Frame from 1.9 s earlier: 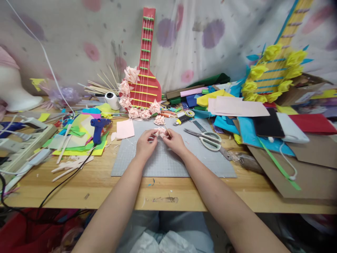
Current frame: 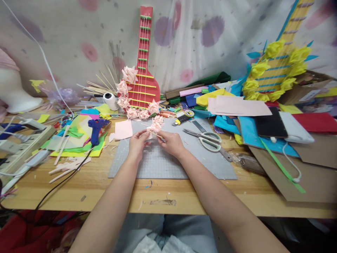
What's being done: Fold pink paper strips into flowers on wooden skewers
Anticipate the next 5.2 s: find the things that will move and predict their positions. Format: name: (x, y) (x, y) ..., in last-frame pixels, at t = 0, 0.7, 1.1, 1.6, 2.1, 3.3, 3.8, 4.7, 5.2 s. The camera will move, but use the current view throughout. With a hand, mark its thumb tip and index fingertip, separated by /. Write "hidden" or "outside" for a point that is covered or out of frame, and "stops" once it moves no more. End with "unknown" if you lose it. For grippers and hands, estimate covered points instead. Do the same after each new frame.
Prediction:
left hand: (149, 132)/(147, 130) (153, 128)/(150, 123) (152, 127)/(149, 121) (152, 127)/(149, 122) (151, 126)/(148, 122) (151, 131)/(146, 124) (149, 128)/(143, 125) (149, 129)/(139, 128) (148, 129)/(138, 128)
right hand: (158, 138)/(156, 138) (159, 134)/(155, 132) (160, 134)/(158, 131) (161, 134)/(159, 130) (157, 131)/(158, 131) (155, 134)/(155, 135) stops

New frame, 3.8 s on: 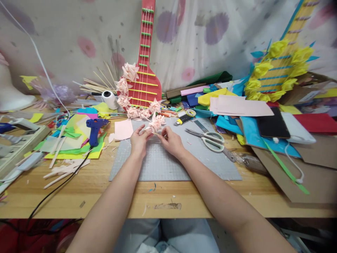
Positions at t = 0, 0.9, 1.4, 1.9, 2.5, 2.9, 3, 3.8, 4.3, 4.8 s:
left hand: (152, 129)/(145, 125) (152, 130)/(141, 128) (150, 129)/(139, 129) (151, 131)/(140, 129) (149, 130)/(139, 130) (147, 129)/(136, 129) (147, 129)/(135, 129) (147, 130)/(136, 130) (151, 131)/(139, 128) (150, 133)/(138, 129)

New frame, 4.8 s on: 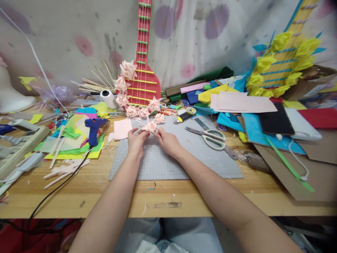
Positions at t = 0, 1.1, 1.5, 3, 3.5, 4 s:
pink paper flower on a wooden skewer: (151, 127) (148, 126) (149, 126) (162, 123) (159, 123) (157, 123)
left hand: (149, 131)/(137, 128) (146, 131)/(134, 129) (145, 130)/(134, 129) (157, 132)/(151, 129) (156, 130)/(149, 129) (153, 130)/(149, 125)
right hand: (156, 134)/(157, 133) (155, 136)/(155, 135) (156, 135)/(156, 135) (164, 129)/(166, 132) (162, 134)/(162, 134) (160, 134)/(161, 135)

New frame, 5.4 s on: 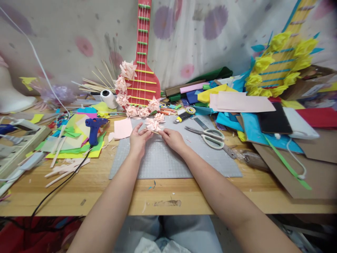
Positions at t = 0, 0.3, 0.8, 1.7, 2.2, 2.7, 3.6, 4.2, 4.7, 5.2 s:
pink paper flower on a wooden skewer: (153, 124) (152, 124) (149, 126) (149, 125) (149, 125) (153, 125) (153, 126) (147, 126) stops
left hand: (152, 131)/(144, 123) (150, 130)/(143, 123) (145, 128)/(139, 125) (145, 127)/(138, 126) (144, 126)/(137, 127) (148, 129)/(140, 127) (148, 129)/(137, 130) (142, 127)/(132, 130) (143, 129)/(134, 130) (144, 129)/(133, 131)
right hand: (159, 131)/(162, 138) (158, 132)/(160, 137) (156, 135)/(156, 138) (155, 137)/(154, 137) (156, 136)/(156, 136) (163, 128)/(164, 127) (163, 125)/(164, 124) (157, 134)/(159, 135) stops

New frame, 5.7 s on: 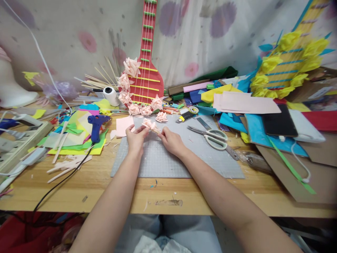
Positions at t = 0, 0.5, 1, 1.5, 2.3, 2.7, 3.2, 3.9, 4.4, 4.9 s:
pink paper flower on a wooden skewer: (150, 125) (150, 125) (149, 128) (149, 129) (147, 127) (147, 127) (147, 127) (149, 125) (156, 127) (156, 128)
black smartphone: (280, 122) (280, 122) (280, 122) (280, 122) (282, 113) (282, 114) (306, 112) (266, 122) stops
left hand: (149, 128)/(134, 125) (149, 129)/(135, 126) (142, 127)/(134, 125) (144, 127)/(134, 126) (140, 127)/(130, 126) (140, 127)/(130, 126) (139, 126)/(130, 126) (143, 126)/(133, 125) (151, 129)/(142, 128) (151, 129)/(143, 127)
right hand: (158, 135)/(161, 135) (157, 136)/(160, 137) (156, 137)/(158, 138) (157, 140)/(159, 139) (271, 124)/(282, 118) (264, 124)/(295, 110) (283, 126)/(327, 112) (204, 126)/(203, 120) (164, 137)/(164, 135) (164, 137)/(165, 137)

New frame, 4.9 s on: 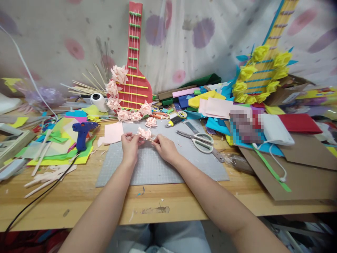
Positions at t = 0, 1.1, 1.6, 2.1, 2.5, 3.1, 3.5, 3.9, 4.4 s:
pink paper flower on a wooden skewer: (145, 134) (151, 135) (156, 131) stops
left hand: (139, 135)/(131, 133) (143, 133)/(136, 132) (153, 138)/(146, 132) (153, 138)/(147, 132) (153, 138)/(147, 131) (152, 138)/(146, 131) (152, 139)/(146, 131) (151, 136)/(143, 131) (152, 135)/(146, 130)
right hand: (152, 143)/(154, 143) (156, 139)/(159, 141) (159, 136)/(162, 140) (159, 136)/(164, 140) (159, 137)/(163, 140) (158, 138)/(162, 141) (159, 137)/(162, 141) (158, 138)/(161, 142) (158, 141)/(157, 142)

